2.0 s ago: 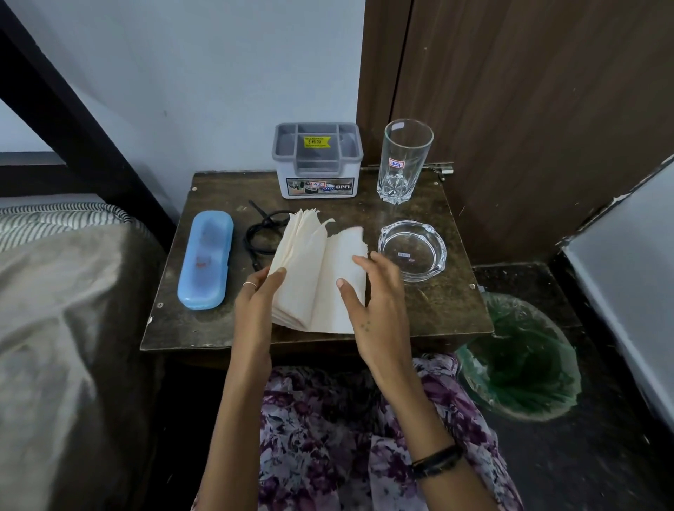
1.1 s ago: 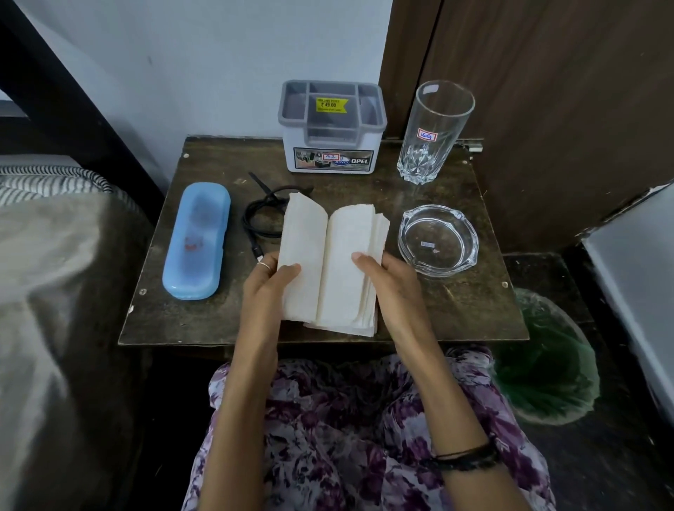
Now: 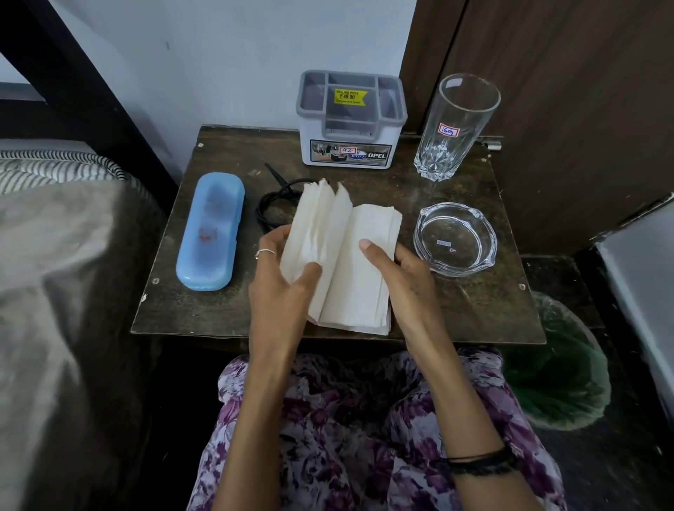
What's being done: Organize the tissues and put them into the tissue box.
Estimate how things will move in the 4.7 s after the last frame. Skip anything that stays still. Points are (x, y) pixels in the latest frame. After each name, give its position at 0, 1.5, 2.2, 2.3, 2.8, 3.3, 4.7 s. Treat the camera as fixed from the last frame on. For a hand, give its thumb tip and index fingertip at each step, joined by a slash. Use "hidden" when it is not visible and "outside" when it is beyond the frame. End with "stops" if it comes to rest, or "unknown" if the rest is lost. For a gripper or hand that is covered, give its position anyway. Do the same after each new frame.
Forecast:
bunch of folded white tissues: (361, 269) (411, 232) (353, 211) (352, 212) (368, 129) (375, 24) (371, 56)
bunch of folded white tissues: (316, 240) (341, 268) (342, 304) stops
left hand: (315, 259)/(299, 227) (359, 264)/(362, 244) (338, 253)/(338, 248) (335, 256)/(334, 252) (340, 174)/(350, 169) (325, 77)/(333, 84) (318, 98)/(322, 105)
right hand: (359, 244)/(355, 243) (416, 229)/(421, 209) (378, 247)/(373, 223) (375, 249)/(370, 228) (385, 162)/(381, 147) (388, 81)/(384, 56) (372, 91)/(379, 73)

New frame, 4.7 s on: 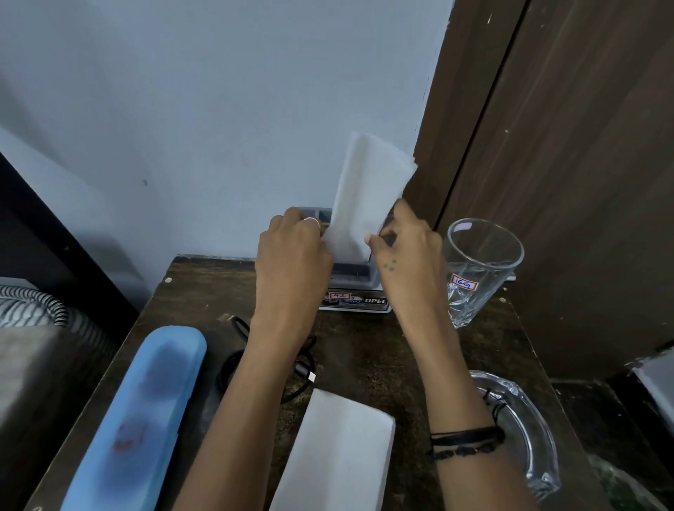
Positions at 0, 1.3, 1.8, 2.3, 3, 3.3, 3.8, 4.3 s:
bunch of folded white tissues: (366, 198) (346, 215) (345, 183) stops
bunch of folded white tissues: (337, 461) (337, 461) (337, 461) (337, 433) (354, 259) (357, 186) (367, 210) (369, 217)
left hand: (306, 238)/(311, 243) (327, 223)/(310, 217) (321, 328)/(330, 326) (304, 502)/(289, 486) (318, 338)/(317, 260) (315, 238)/(318, 169) (313, 267)/(322, 234) (312, 270)/(316, 224)
right hand: (368, 231)/(376, 213) (357, 229)/(373, 197) (352, 287)/(349, 273) outside/(399, 450) (370, 327)/(371, 308) (364, 234)/(363, 222) (373, 275)/(366, 270) (358, 240)/(377, 245)

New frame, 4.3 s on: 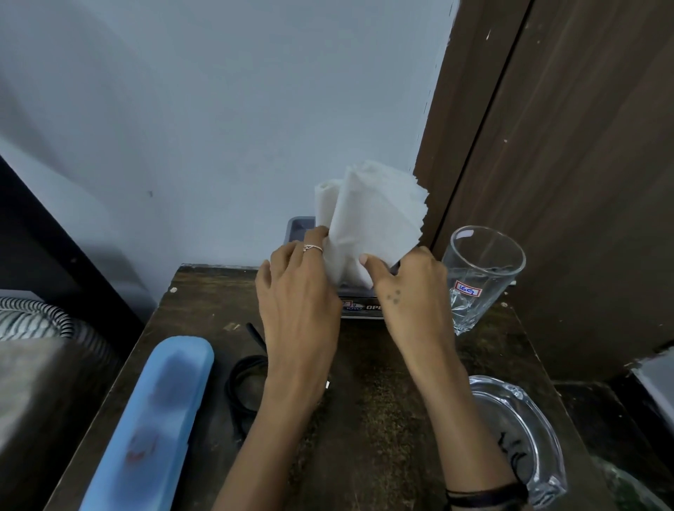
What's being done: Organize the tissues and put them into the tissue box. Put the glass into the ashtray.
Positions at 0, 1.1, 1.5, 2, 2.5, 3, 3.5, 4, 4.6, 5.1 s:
bunch of folded white tissues: (371, 224) (353, 244) stops
tall clear drinking glass: (477, 279) (477, 279) (477, 279) (477, 279) (479, 281) (469, 279) (552, 349) (542, 406) (522, 404) (506, 396)
left hand: (318, 279)/(321, 234) (318, 258)/(313, 251) (323, 253)/(311, 239) (419, 242)/(425, 222) (494, 293)/(451, 240) (504, 303)/(452, 254) (602, 399)/(543, 316) (596, 470)/(525, 381) (587, 476)/(492, 367) (483, 477)/(464, 428)
right hand: (363, 250)/(381, 253) (364, 251)/(381, 271) (363, 247)/(374, 243) (420, 227)/(411, 213) (491, 293)/(523, 254) (458, 308)/(486, 258) (523, 389)/(570, 319) (531, 472)/(572, 377) (517, 468)/(567, 375) (533, 502)/(544, 421)

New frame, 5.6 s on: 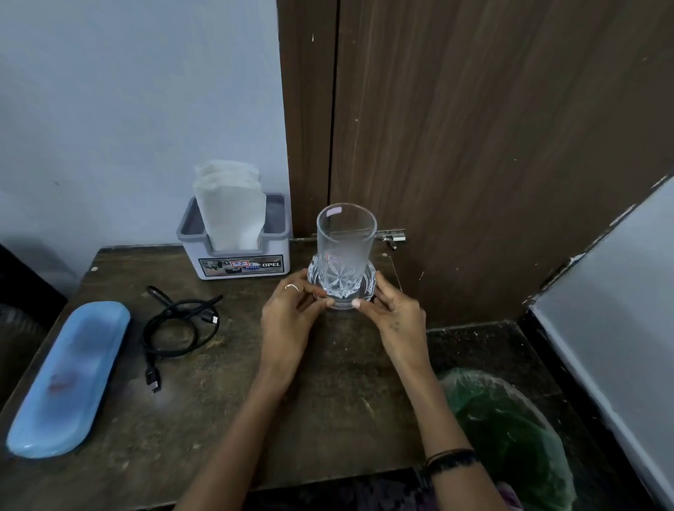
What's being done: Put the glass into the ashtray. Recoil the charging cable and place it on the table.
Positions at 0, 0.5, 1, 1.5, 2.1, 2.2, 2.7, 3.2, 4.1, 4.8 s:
tall clear drinking glass: (344, 250) (343, 224) stops
round glass ashtray: (341, 281) (342, 253) stops
black charging cable: (179, 329) (179, 329) (179, 329) (179, 329) (148, 308) (145, 309) (157, 310) (180, 317) (234, 318) (244, 332)
left hand: (328, 302)/(326, 297) (330, 272)/(328, 268) (322, 290)/(320, 266) (173, 380)/(178, 340) (152, 337)/(157, 319) (153, 337)/(156, 320) (154, 336)/(132, 310) (176, 343)/(177, 338) (207, 299)/(209, 294) (219, 310)/(224, 301)
right hand: (352, 303)/(375, 269) (350, 269)/(373, 242) (354, 279)/(374, 263) (206, 360)/(203, 332) (189, 318)/(179, 266) (184, 319)/(161, 261) (181, 331)/(173, 312) (235, 301)/(232, 291) (273, 268)/(253, 262) (258, 286)/(261, 257)

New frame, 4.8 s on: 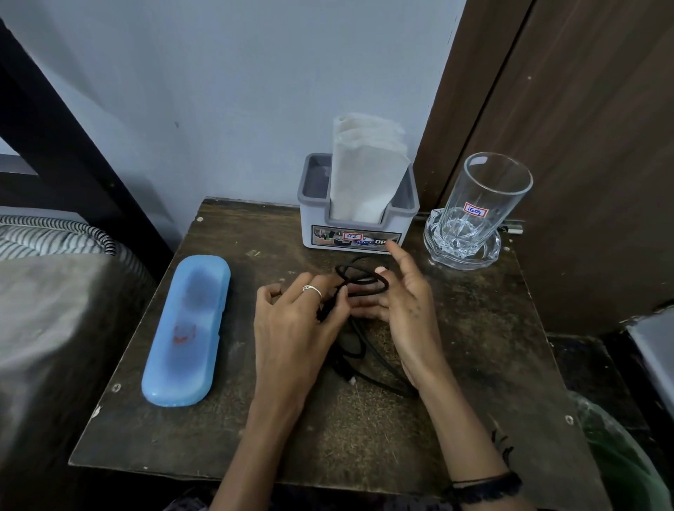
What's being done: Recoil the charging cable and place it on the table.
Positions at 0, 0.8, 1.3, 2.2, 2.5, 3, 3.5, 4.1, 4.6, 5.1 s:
black charging cable: (355, 314) (344, 339) (361, 312) (430, 288) (397, 314) (387, 306) (356, 296) (360, 297) (335, 299) (352, 299)
left hand: (344, 288)/(344, 278) (337, 286)/(342, 279) (299, 262)/(299, 261) (339, 271)/(347, 280) (326, 262)/(334, 234) (329, 289)/(337, 257) (326, 264)/(364, 246) (345, 285)/(361, 318) (321, 265)/(324, 231) (365, 294)/(354, 322)
right hand: (379, 266)/(381, 233) (330, 290)/(362, 237) (437, 265)/(432, 249) (393, 262)/(388, 243) (337, 306)/(337, 308) (373, 284)/(369, 276) (350, 295)/(342, 281) (388, 278)/(382, 238) (336, 309)/(333, 316) (383, 280)/(373, 256)

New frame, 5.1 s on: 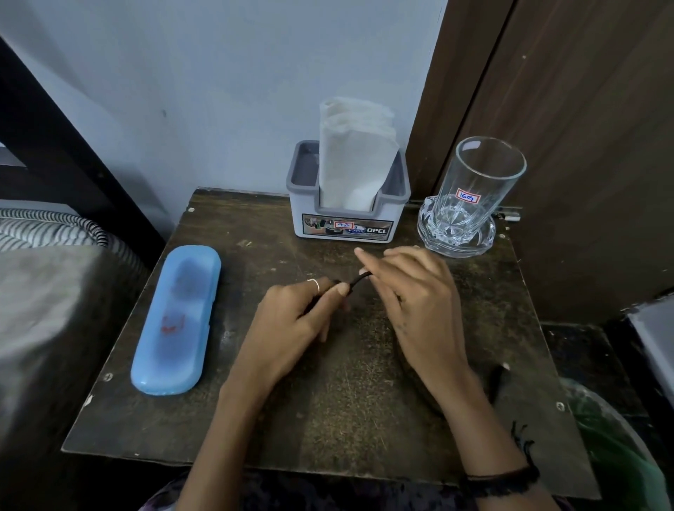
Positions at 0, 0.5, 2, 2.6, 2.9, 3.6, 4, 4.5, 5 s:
black charging cable: (342, 288) (307, 268) (291, 268) (340, 307) (337, 309) (329, 315) (302, 297) (307, 299) (322, 301)
left hand: (353, 282)/(343, 311) (311, 253)/(324, 221) (315, 270)/(327, 251) (382, 325)/(370, 334) (354, 279)/(347, 315) (327, 256)/(335, 308) (277, 249)/(275, 309) (272, 250)/(295, 297) (329, 259)/(307, 298)
right hand: (373, 268)/(362, 244) (330, 285)/(342, 320) (314, 309)/(311, 307) (359, 274)/(346, 250) (344, 274)/(342, 267) (337, 282)/(335, 270) (300, 329)/(297, 268) (354, 260)/(340, 257) (366, 265)/(376, 254)

